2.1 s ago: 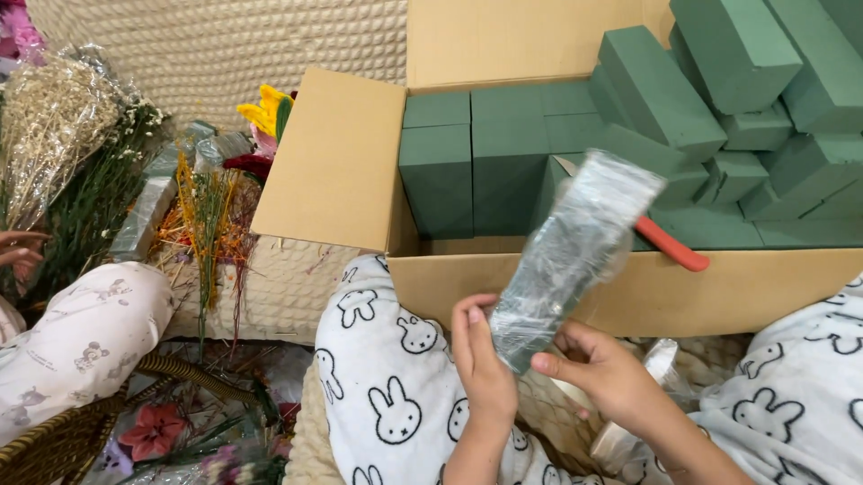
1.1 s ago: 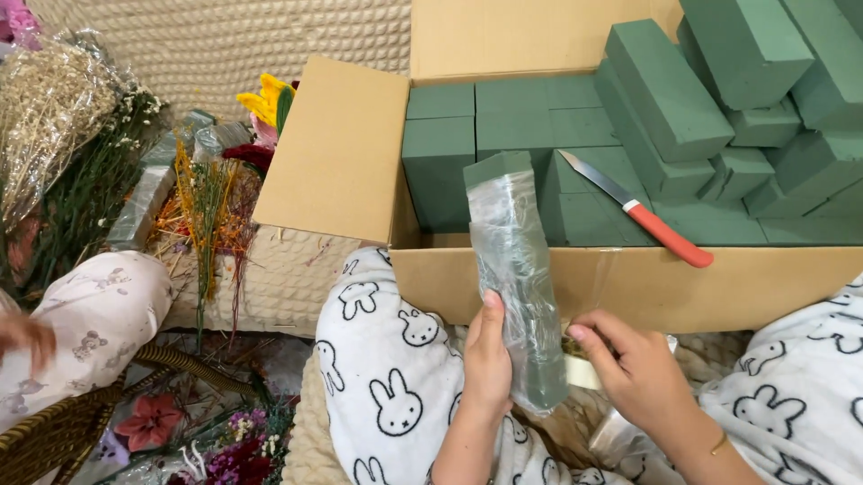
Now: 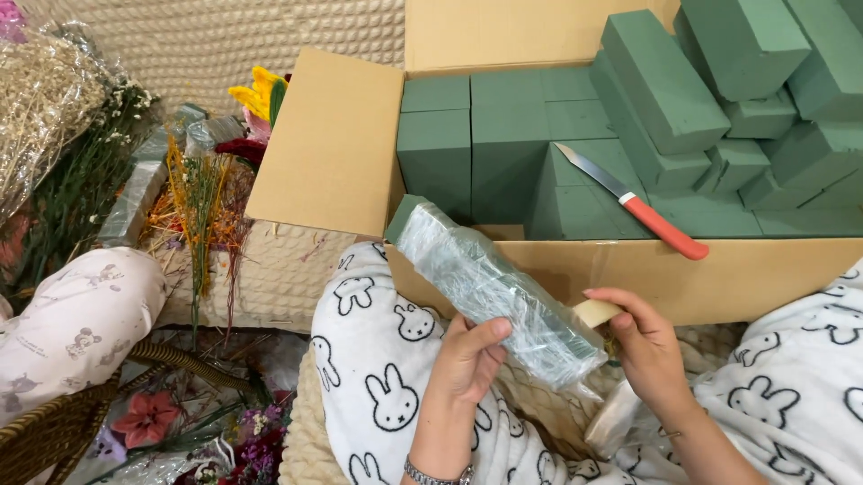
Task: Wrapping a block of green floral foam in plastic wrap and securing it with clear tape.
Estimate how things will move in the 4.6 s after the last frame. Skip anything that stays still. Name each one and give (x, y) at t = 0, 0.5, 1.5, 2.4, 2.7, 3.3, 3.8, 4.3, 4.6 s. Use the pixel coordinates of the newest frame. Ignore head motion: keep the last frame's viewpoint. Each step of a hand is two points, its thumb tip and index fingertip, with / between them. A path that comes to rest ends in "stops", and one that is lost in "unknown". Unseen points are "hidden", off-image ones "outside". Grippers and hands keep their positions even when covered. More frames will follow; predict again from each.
green floral foam block in plastic wrap: (495, 294) (497, 297) (472, 291) (483, 276) (475, 229) (456, 241) (441, 295) (455, 281) (445, 284)
roll of clear tape: (597, 318) (590, 331) (601, 424) (612, 418) (570, 395) (578, 405) (564, 376) (573, 373) (562, 409)
left hand: (503, 327)/(508, 299) (492, 329)/(502, 302) (471, 316)/(477, 289) (538, 337)/(523, 307) (536, 326)/(511, 279) (501, 322)/(496, 285) (494, 338)/(506, 298) (473, 328)/(488, 297) (482, 333)/(481, 289)
right hand: (619, 313)/(590, 297) (580, 342)/(564, 315) (582, 397)/(557, 356) (590, 378)/(558, 353) (571, 378)/(555, 349) (566, 394)/(545, 369) (585, 359)/(568, 330) (599, 352)/(572, 324) (560, 390)/(539, 360)

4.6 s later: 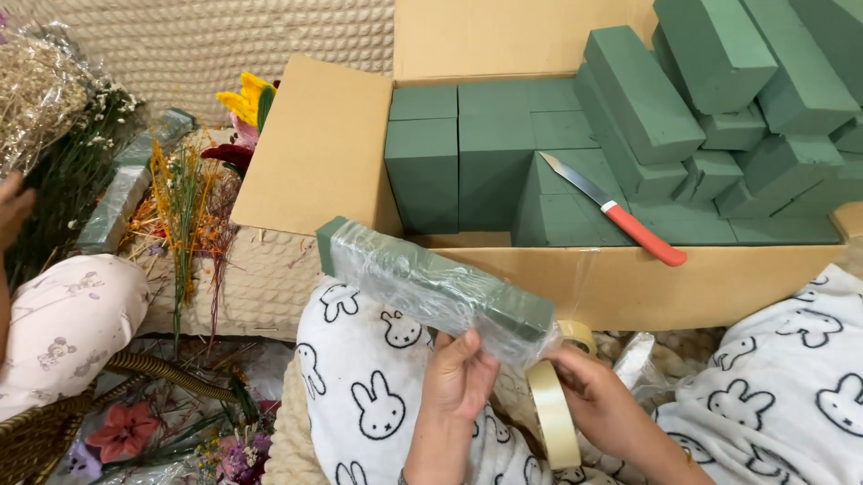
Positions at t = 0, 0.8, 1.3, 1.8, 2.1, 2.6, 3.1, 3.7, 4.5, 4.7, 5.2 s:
green floral foam block in plastic wrap: (437, 290) (418, 302) (420, 291) (465, 295) (467, 271) (514, 283) (526, 295) (469, 280) (527, 306) (535, 307) (526, 312)
roll of clear tape: (553, 414) (544, 417) (540, 418) (556, 402) (548, 423) (640, 340) (645, 282) (686, 306) (624, 231) (634, 229) (616, 239)
left hand: (474, 338)/(473, 295) (460, 355)/(460, 294) (483, 342)/(476, 305) (529, 343)/(496, 313) (526, 337)/(495, 298) (531, 352)/(529, 302) (530, 359)/(538, 314) (509, 333)/(493, 299) (539, 383)/(542, 332) (539, 383)/(546, 333) (531, 400)/(535, 335)
right hand: (550, 395)/(530, 365) (553, 381)/(530, 352) (520, 401)/(507, 375) (531, 373)/(521, 352) (546, 377)/(554, 368) (636, 282)/(642, 266) (652, 242)/(653, 216) (692, 262)/(708, 256) (613, 201)/(622, 180) (630, 192)/(644, 184) (614, 219)/(632, 186)

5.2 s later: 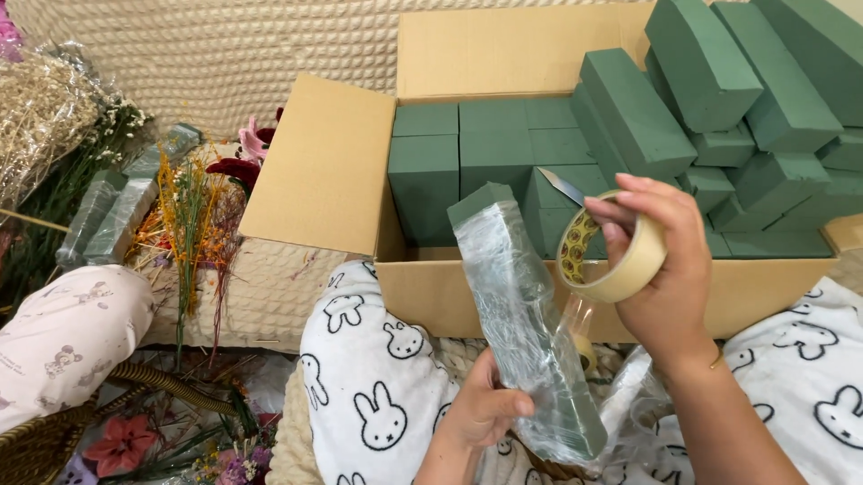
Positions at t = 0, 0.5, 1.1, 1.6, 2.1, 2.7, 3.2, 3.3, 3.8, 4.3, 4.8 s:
green floral foam block in plastic wrap: (525, 321) (475, 296) (436, 287) (441, 288) (440, 281) (441, 298) stops
roll of clear tape: (610, 248) (545, 240) (475, 234) stops
knife with red handle: (600, 216) (600, 216) (600, 216) (600, 216) (600, 216) (600, 216) (634, 233) (623, 273) (602, 297) (582, 300) (572, 294)
left hand: (530, 407)/(534, 344) (515, 390)/(501, 334) (484, 360)/(461, 321) (493, 359)/(465, 336) (496, 350)/(466, 320) (482, 316)/(458, 304) (469, 320)/(453, 313) stops
right hand: (608, 229)/(623, 197) (537, 224)/(541, 194) (498, 236)/(460, 207) (514, 233)/(489, 199) (480, 268)/(480, 262) (606, 259)/(599, 240) (671, 275)/(660, 239) (681, 311)/(654, 266) (674, 341)/(626, 288) (626, 337)/(591, 285) (628, 346)/(588, 290)

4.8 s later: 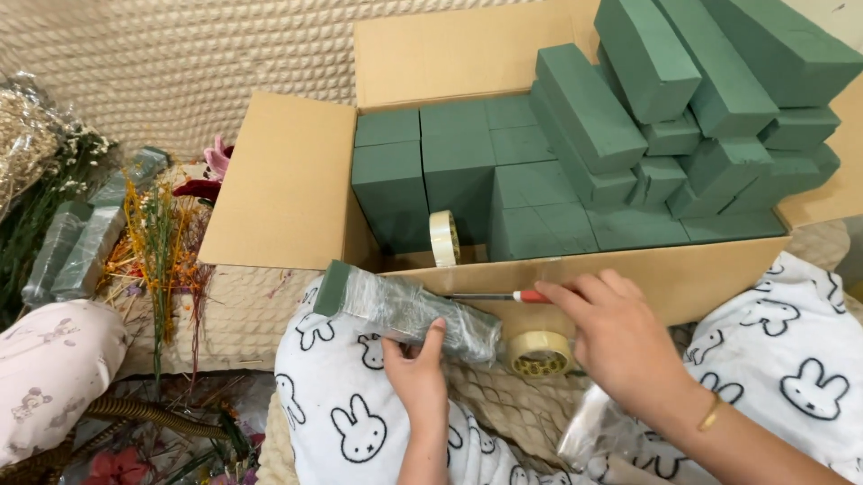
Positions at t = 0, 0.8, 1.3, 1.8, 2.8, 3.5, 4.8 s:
green floral foam block in plastic wrap: (409, 313) (415, 325) (423, 330) (404, 347) (435, 345) (427, 348) (459, 363)
roll of clear tape: (444, 238) (444, 238) (444, 238) (443, 244) (466, 271) (493, 292) (496, 290)
knife with red handle: (519, 296) (579, 232) (573, 239) stops
left hand: (437, 330)/(418, 323) (443, 348)/(425, 335) (449, 361)/(438, 334) (400, 357)/(403, 333) (437, 341)/(418, 317) (419, 344)/(403, 317) (441, 351)/(462, 339)
right hand: (584, 341)/(540, 289) (592, 289)/(566, 263) (485, 384)/(478, 325) (447, 253)/(460, 255) (444, 334)/(449, 315) (504, 307)/(486, 267) (471, 335)/(490, 280)

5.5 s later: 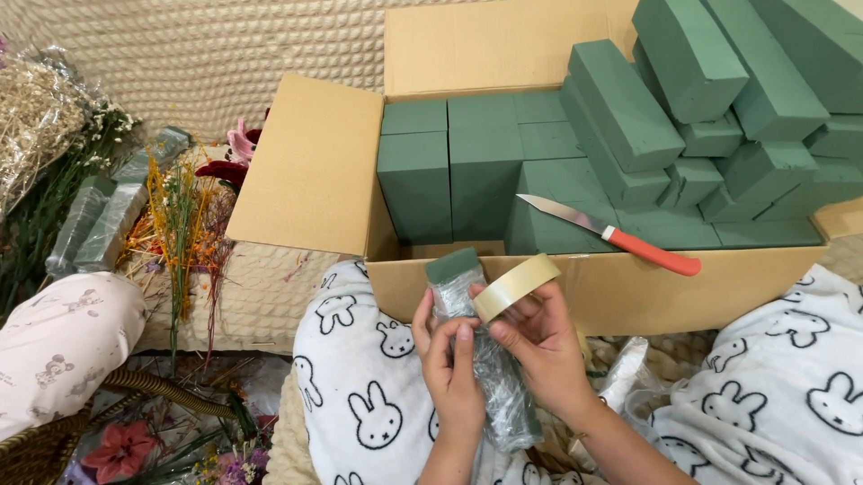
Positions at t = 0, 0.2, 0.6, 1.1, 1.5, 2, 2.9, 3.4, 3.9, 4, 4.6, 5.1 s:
green floral foam block in plastic wrap: (484, 350) (484, 348) (483, 347) (485, 347) (489, 348) (490, 347) (489, 344) (466, 329) (460, 320) (460, 317) (491, 319) (510, 343)
roll of clear tape: (516, 287) (517, 285) (515, 287) (507, 296) (529, 284) (518, 291) (514, 297) (511, 320) (513, 317) (515, 314) (553, 307) (558, 312)
left hand: (467, 330)/(482, 329) (464, 331)/(487, 329) (470, 331)/(489, 333) (472, 332)/(478, 335) (472, 332)/(484, 332) (478, 334)/(491, 334) (480, 334)/(482, 334) (455, 335)/(461, 337) (438, 333)/(448, 330) (436, 333)/(441, 325) (509, 343)/(470, 293) (518, 353)/(490, 305)
right hand: (492, 334)/(510, 283) (501, 322)/(516, 275) (502, 324)/(515, 275) (495, 339)/(502, 289) (513, 319)/(529, 265) (502, 326)/(520, 272) (490, 334)/(504, 285) (477, 352)/(488, 290) (470, 345)/(487, 300) (474, 343)/(491, 297) (508, 344)/(526, 289) (505, 344)/(504, 305)

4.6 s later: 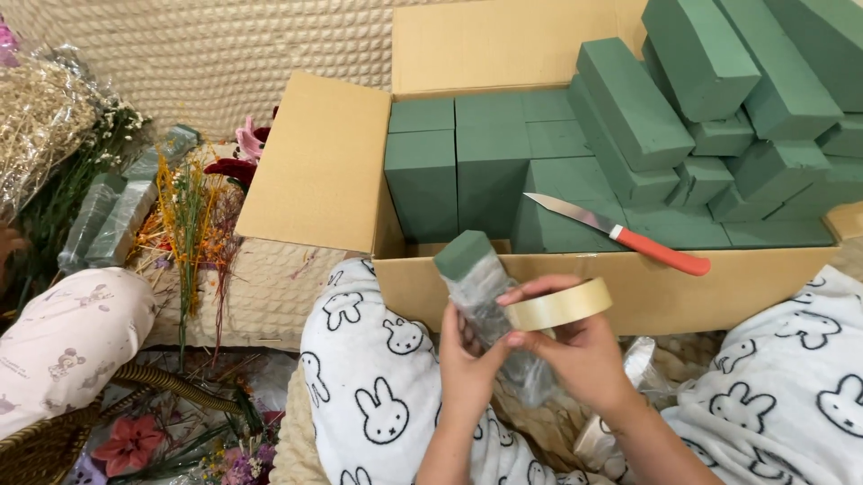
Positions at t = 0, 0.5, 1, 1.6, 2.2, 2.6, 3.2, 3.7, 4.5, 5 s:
green floral foam block in plastic wrap: (495, 318) (514, 342) (511, 339) (501, 351) (485, 356) (494, 361) (576, 425) (626, 348) (614, 318) (593, 420)
roll of clear tape: (557, 306) (562, 311) (561, 305) (555, 303) (523, 301) (539, 291) (569, 321) (582, 358) (606, 427) (604, 324)
left hand: (513, 342)/(473, 292) (521, 352)/(494, 304) (503, 350)/(484, 297) (472, 327)/(471, 302) (446, 344)/(453, 313) (465, 371)/(447, 321) (548, 364)/(542, 345) (546, 386)/(534, 372) (567, 472)/(567, 441) (605, 395)/(584, 365)
right hand: (512, 343)/(530, 288) (508, 343)/(508, 304) (518, 333)/(509, 301) (516, 332)/(508, 288) (509, 327)/(501, 327) (505, 359)/(512, 316) (593, 420)/(554, 356) (644, 349)/(625, 309) (630, 321)/(611, 288) (582, 422)/(588, 394)

